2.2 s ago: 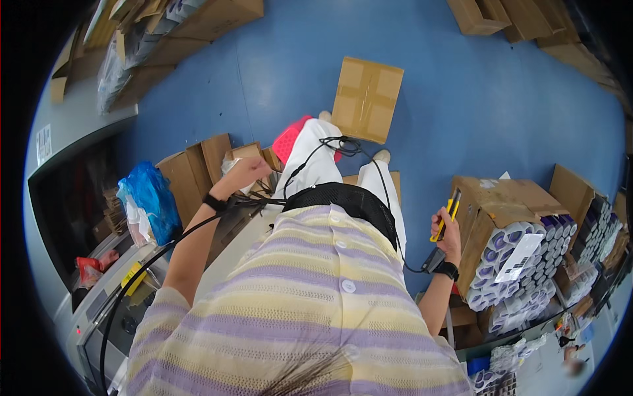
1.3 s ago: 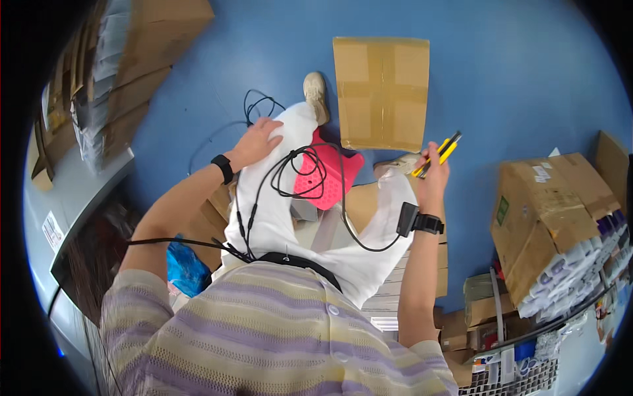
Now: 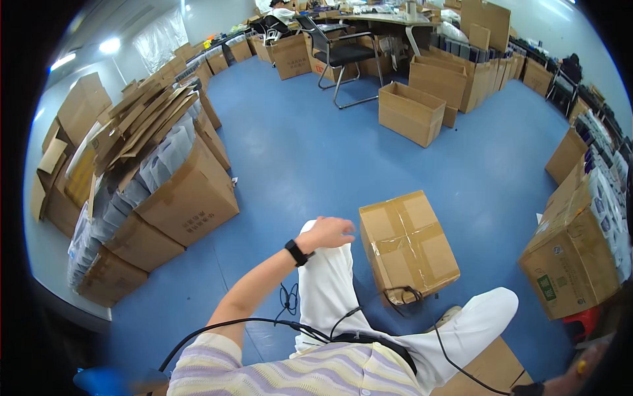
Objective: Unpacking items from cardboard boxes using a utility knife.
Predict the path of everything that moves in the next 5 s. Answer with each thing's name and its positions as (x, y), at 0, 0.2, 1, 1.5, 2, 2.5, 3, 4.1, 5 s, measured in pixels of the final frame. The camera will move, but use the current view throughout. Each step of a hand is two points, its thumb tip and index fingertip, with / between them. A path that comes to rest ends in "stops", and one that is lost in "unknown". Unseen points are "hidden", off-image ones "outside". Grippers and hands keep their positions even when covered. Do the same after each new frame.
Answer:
yellow utility knife: (574, 356) hidden (408, 206) (403, 205) (404, 207) (410, 219) (431, 277) (439, 299) (402, 313)
left hand: (353, 237)/(354, 231) (395, 257)/(397, 249) (387, 278)/(390, 270) (390, 284)/(392, 279) (392, 280)/(393, 278) (392, 274)/(392, 270) (401, 261)/(407, 256) (413, 263)/(419, 260) (403, 260)/(411, 255)

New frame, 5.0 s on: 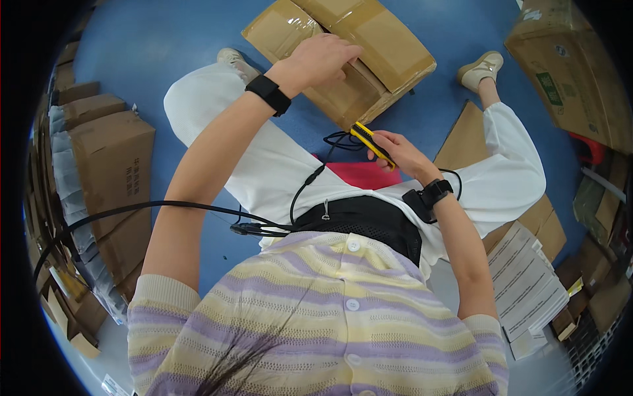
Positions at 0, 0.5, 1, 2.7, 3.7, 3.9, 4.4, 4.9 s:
yellow utility knife: (372, 144) (393, 109) (394, 110) (419, 51) (312, 6) (304, 8) (286, 18) (323, 15)
large taped cardboard box: (339, 54) (338, 49) (339, 44) (324, 47) (313, 34) (309, 35) (292, 34) (329, 48)
left hand: (339, 70)/(348, 60) (362, 59)/(354, 54) (375, 46)/(366, 44) (328, 67)/(333, 59) (335, 70)/(334, 70) (331, 70)/(330, 70) (316, 112)/(303, 97) (325, 75)/(316, 59)
right hand: (376, 135)/(367, 140) (395, 121)/(400, 112) (399, 121)/(400, 105) (423, 62)/(425, 70) (313, 12)/(313, 15) (305, 13)/(303, 18) (289, 22)/(291, 30) (336, 29)/(334, 10)

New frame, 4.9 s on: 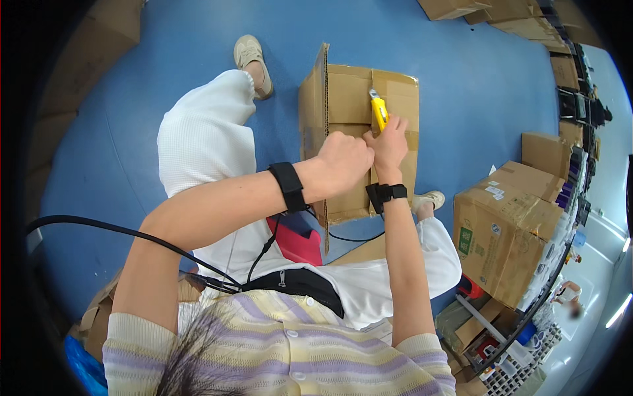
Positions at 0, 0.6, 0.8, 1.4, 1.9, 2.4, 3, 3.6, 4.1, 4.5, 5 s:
yellow utility knife: (380, 112) (391, 87) (421, 91) (400, 191) (364, 183) (390, 198) (443, 145) (439, 182) (442, 144) (441, 149) (416, 199)
large taped cardboard box: (361, 144) (361, 140) (371, 127) (398, 136) (386, 126) (375, 119) (376, 119) (381, 119) (384, 121) (387, 124) (378, 132)
left hand: (351, 178)/(355, 158) (316, 140)/(323, 122) (331, 84)/(345, 68) (363, 173)/(381, 152) (349, 164)/(368, 142) (347, 111)/(333, 104) (383, 134)/(382, 122) (389, 140)/(391, 130) (391, 143)/(392, 134) (387, 147)/(389, 139) (383, 149)/(384, 142)
right hand: (376, 130)/(391, 118) (391, 112)/(396, 104) (413, 112)/(416, 107) (393, 189)/(391, 192) (359, 185)/(358, 186) (394, 195)/(382, 195) (448, 147)/(444, 141) (443, 179)/(438, 172) (444, 145)/(441, 137) (443, 153)/(441, 144) (421, 200)/(421, 192)

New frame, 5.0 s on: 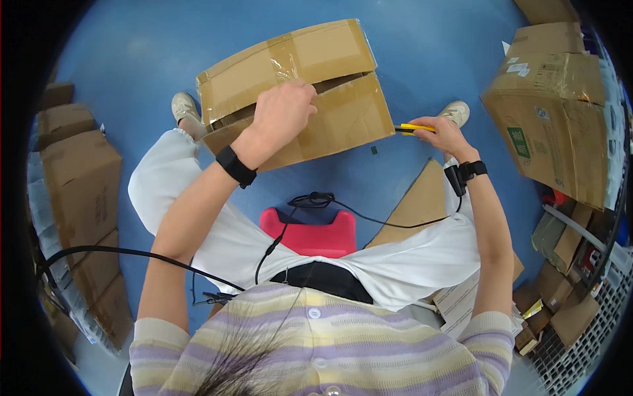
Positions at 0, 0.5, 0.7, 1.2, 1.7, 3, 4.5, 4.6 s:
yellow utility knife: (416, 129) (412, 83) (409, 81) (408, 89) (454, 123) (342, 111) (397, 130) (364, 130)
large taped cardboard box: (294, 97) (302, 96) (305, 94) (310, 96) (312, 125) (316, 113) (295, 102) (286, 103)
left hand: (313, 108)/(309, 100) (316, 107)/(314, 97) (316, 110)/(313, 101) (315, 109)/(312, 100) (344, 211)/(338, 195) (245, 144)/(244, 138) (275, 119)/(262, 111) (280, 130)/(269, 119)
right hand: (422, 127)/(418, 118) (414, 85)/(409, 77) (412, 83)/(406, 75) (410, 91)/(405, 82) (457, 124)/(453, 117) (325, 101)/(327, 104) (389, 115)/(377, 118) (361, 115)/(350, 120)

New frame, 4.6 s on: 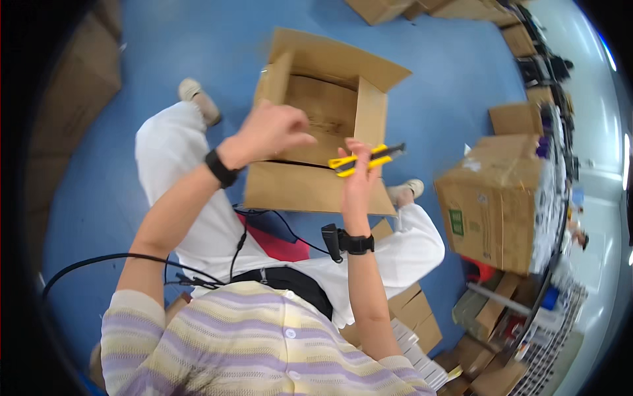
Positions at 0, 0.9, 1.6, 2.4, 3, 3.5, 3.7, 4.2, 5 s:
yellow utility knife: (364, 160) (275, 112) (260, 97) (250, 93) (247, 94) (231, 100) (228, 93) (214, 64) (264, 115)
large taped cardboard box: (318, 124) (308, 136) (289, 119) (267, 121) (269, 113) (299, 118) (305, 118) (308, 117) (313, 123)
flat cardboard package: (318, 119) (318, 119) (301, 123) (298, 130) (290, 124) (308, 135) (310, 133) (328, 130) (479, 227)
left hand: (305, 140)/(297, 130) (264, 133)/(259, 119) (250, 118)/(243, 109) (242, 117)/(238, 109) (239, 116)/(234, 109) (220, 120)/(218, 107) (219, 113)/(215, 100) (217, 85)/(209, 76) (257, 129)/(254, 120)
right hand: (367, 150)/(355, 152) (390, 150)/(397, 144) (318, 117)/(332, 100) (304, 100)/(312, 82) (332, 118)/(335, 103) (323, 127)/(323, 115) (324, 126)/(329, 115) (348, 141)/(356, 134) (482, 226)/(484, 229)

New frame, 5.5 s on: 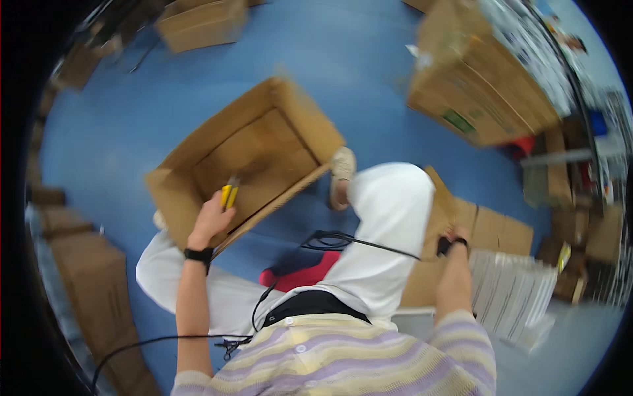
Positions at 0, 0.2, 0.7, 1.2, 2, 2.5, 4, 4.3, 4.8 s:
yellow utility knife: (228, 195) (244, 202) (238, 215) (250, 226) (190, 207) (173, 194) (160, 186) (162, 187) (155, 195)
large taped cardboard box: (247, 166) (244, 170) (241, 170) (243, 167) (218, 166) (233, 164) (246, 158) (257, 157) (246, 165)
flat cardboard package: (442, 208) (364, 220) (364, 220) (364, 220) (364, 220) (364, 220) (364, 220) (364, 220) hidden
flat cardboard package: (253, 166) (253, 166) (253, 166) (256, 167) (255, 180) (252, 173) (482, 91) (468, 212) (421, 251)
left hand: (237, 205)/(230, 196) (245, 215)/(238, 205) (235, 229)/(231, 223) (246, 235)/(244, 234) (191, 226)/(186, 220) (180, 208)/(171, 203) (174, 197)/(165, 187) (172, 198)/(162, 186) (165, 209)/(151, 201)
right hand: (460, 219)/(458, 222) (483, 164)/(481, 164) (255, 142)/(251, 128) (252, 142)/(239, 133) (271, 188)/(270, 176) (267, 175)/(263, 170) (532, 97)/(537, 105) (495, 210)/(496, 217) (424, 261)/(424, 266)

